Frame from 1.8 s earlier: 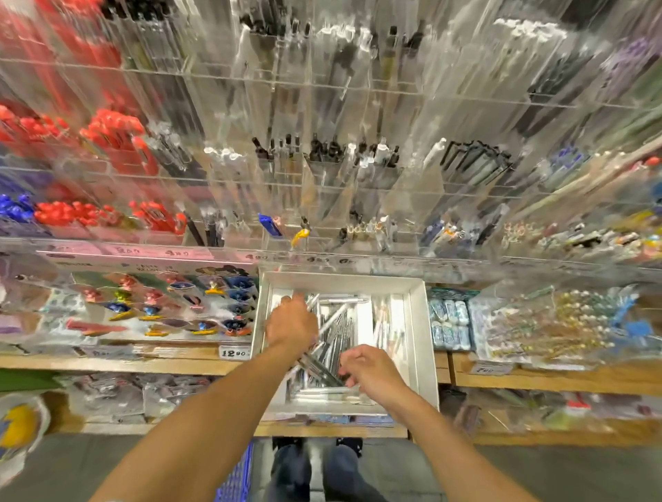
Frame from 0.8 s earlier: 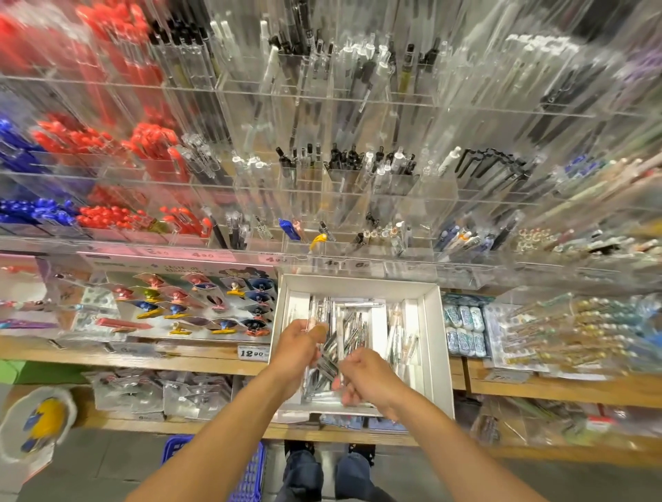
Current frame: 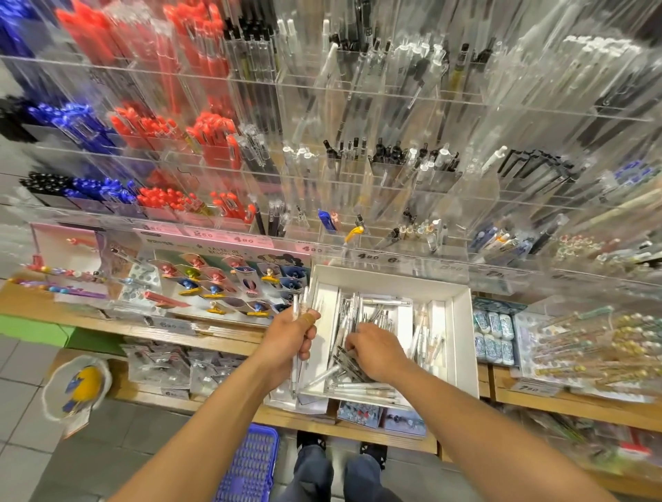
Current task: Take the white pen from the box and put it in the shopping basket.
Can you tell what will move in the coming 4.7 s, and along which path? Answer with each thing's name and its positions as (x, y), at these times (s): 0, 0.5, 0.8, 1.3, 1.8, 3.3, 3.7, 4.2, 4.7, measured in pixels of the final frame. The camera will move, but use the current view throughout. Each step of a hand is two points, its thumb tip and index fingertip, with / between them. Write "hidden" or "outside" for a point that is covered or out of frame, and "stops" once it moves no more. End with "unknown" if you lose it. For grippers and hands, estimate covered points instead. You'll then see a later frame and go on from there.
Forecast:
bunch of white pens: (300, 336) (298, 344) (299, 334) (287, 338) (281, 348) (340, 349) (327, 355) (319, 352) (342, 351)
left hand: (312, 313)/(319, 318) (312, 317)/(318, 324) (319, 314)/(318, 320) (303, 309)/(306, 323) (296, 320)/(301, 321) (379, 349)/(372, 335) (359, 338)/(350, 334) (349, 332)/(344, 329) (377, 361)/(376, 341)
right hand: (352, 350)/(349, 348) (344, 319)/(350, 332) (348, 300)/(344, 303) (326, 319)/(328, 323) (318, 328)/(330, 321) (375, 333)/(384, 321) (380, 366)/(379, 362) (379, 366)/(376, 368) (373, 329)/(375, 318)

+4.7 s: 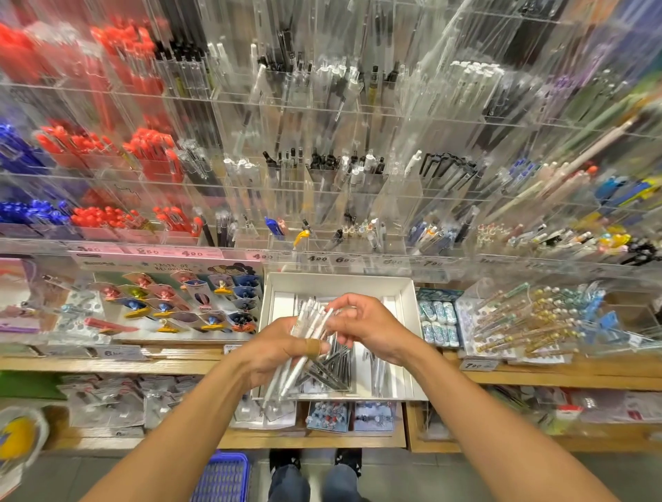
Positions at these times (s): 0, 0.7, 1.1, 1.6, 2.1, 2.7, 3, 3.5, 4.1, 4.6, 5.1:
bunch of white pens: (297, 349) (285, 356) (290, 351) (287, 351) (280, 353) (292, 347) (285, 354) (287, 356) (296, 354) (289, 358) (303, 355)
left hand: (330, 353)/(330, 336) (306, 337)/(305, 333) (309, 331)/(307, 331) (310, 332)/(305, 327) (298, 332)/(299, 327) (313, 326)/(298, 323) (303, 333)/(302, 330) (308, 335)/(307, 332) (315, 337)/(309, 336) (304, 340)/(307, 339) (328, 337)/(327, 339)
right hand: (325, 324)/(327, 314) (386, 344)/(381, 338) (359, 350)/(360, 345) (312, 360)/(315, 358) (368, 352)/(371, 349) (296, 387)/(306, 380) (385, 346)/(393, 341) (364, 325)/(369, 321) (355, 333)/(357, 326) (393, 343)/(392, 334) (314, 331)/(316, 316)

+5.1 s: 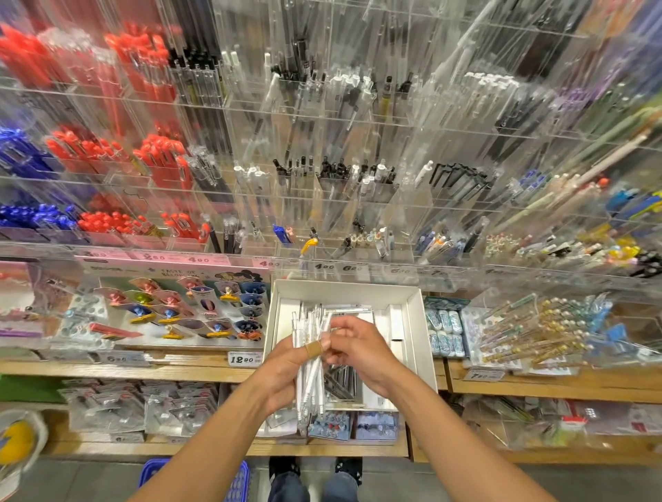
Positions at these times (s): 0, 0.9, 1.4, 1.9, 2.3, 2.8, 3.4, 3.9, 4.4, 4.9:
bunch of white pens: (309, 364) (290, 363) (294, 363) (289, 367) (289, 367) (286, 369) outside outside outside outside
single white pen: hidden hidden hidden hidden (380, 354) (370, 355) (275, 452) outside outside outside
left hand: (335, 347)/(333, 348) (310, 343)/(309, 343) (314, 346)/(308, 343) (308, 348)/(305, 343) (309, 354)/(303, 346) (307, 354)/(303, 342) outside outside outside outside
right hand: (321, 340)/(323, 325) (360, 348)/(358, 344) (325, 367)/(327, 373) (394, 367)/(386, 364) (390, 364)/(387, 365) (368, 344)/(369, 337) (256, 425)/(259, 442) outside outside outside

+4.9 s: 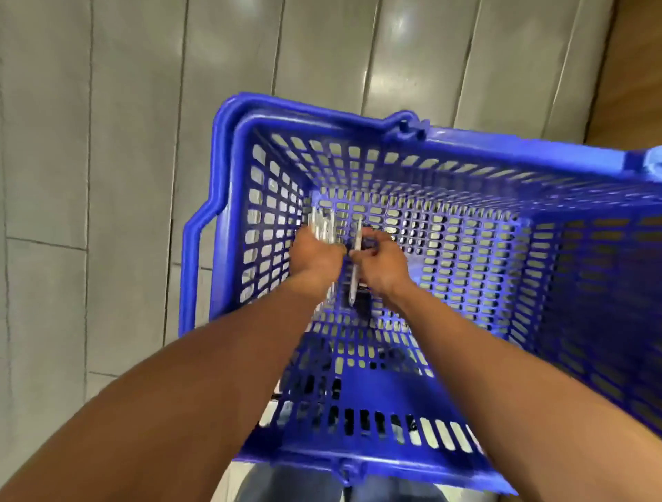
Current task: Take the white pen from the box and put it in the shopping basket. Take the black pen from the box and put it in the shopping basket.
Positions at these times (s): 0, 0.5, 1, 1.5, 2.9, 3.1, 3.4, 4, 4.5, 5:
bunch of white pens: (324, 248) (335, 233) (335, 243) (365, 316) hidden hidden hidden hidden hidden hidden
single white pen: (356, 261) (353, 238) (358, 243) (358, 243) hidden hidden hidden hidden hidden hidden
left hand: (340, 247)/(322, 235) (345, 240)/(309, 211) (332, 244)/(317, 227) (317, 331)/(348, 311) unknown
right hand: (351, 253)/(356, 234) (352, 246)/(360, 226) (361, 256)/(367, 246) outside/(574, 372) unknown

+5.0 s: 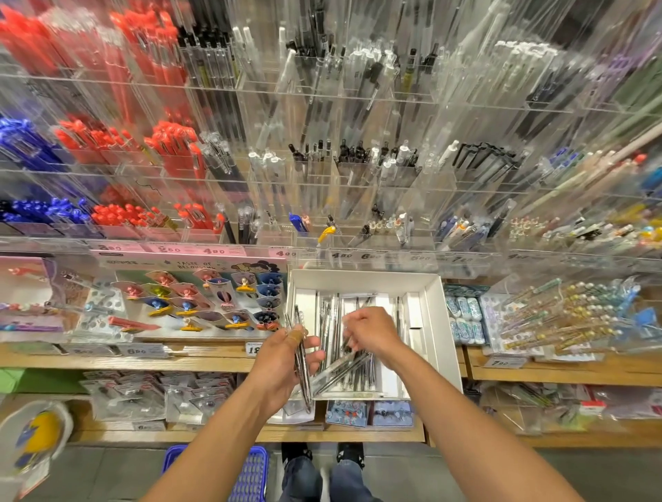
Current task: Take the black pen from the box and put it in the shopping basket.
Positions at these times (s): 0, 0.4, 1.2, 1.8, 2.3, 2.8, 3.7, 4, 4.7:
left hand: (299, 329)/(308, 329) (292, 332)/(300, 331) (312, 325)/(311, 328) (307, 328)/(307, 330) (329, 317)/(320, 323) (312, 329)/(309, 330) (316, 320)/(310, 328) (333, 327)/(301, 323) (319, 334)/(316, 331)
right hand: (344, 322)/(342, 329) (353, 328)/(351, 330) (346, 355)/(342, 362) (360, 353)/(362, 360) (329, 335)/(334, 341) (333, 330)/(329, 335) (323, 334)/(325, 329) (303, 367)/(317, 357) (408, 337)/(400, 338)

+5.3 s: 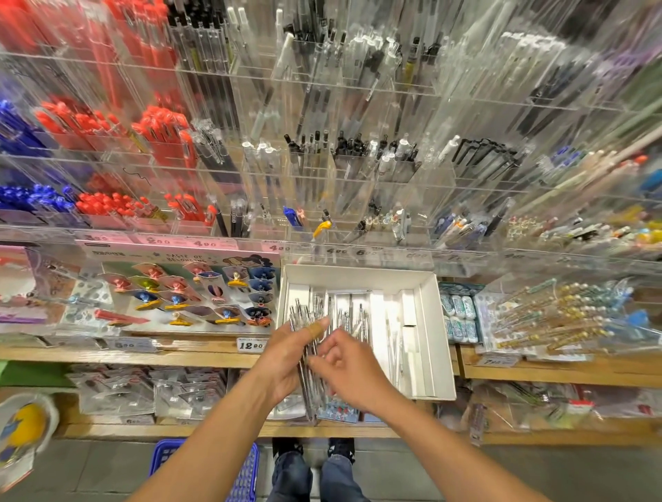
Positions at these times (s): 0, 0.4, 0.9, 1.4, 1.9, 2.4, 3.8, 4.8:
bunch of black pens: (308, 362) (297, 364) (296, 368) (310, 364) (312, 359) (300, 358) (290, 363) (297, 349)
left hand: (332, 322)/(308, 321) (314, 337)/(307, 328) (313, 340)/(309, 331) (334, 331)/(307, 323) (343, 345)/(338, 333) (324, 341)/(316, 330) (313, 341)/(306, 334) (327, 337)/(312, 320)
right hand: (308, 358)/(318, 356) (364, 314)/(364, 308) (360, 317)/(360, 319) (349, 298)/(354, 299) (322, 306)/(320, 310) (368, 325)/(368, 322) (363, 365)/(362, 369) (316, 306)/(316, 304)

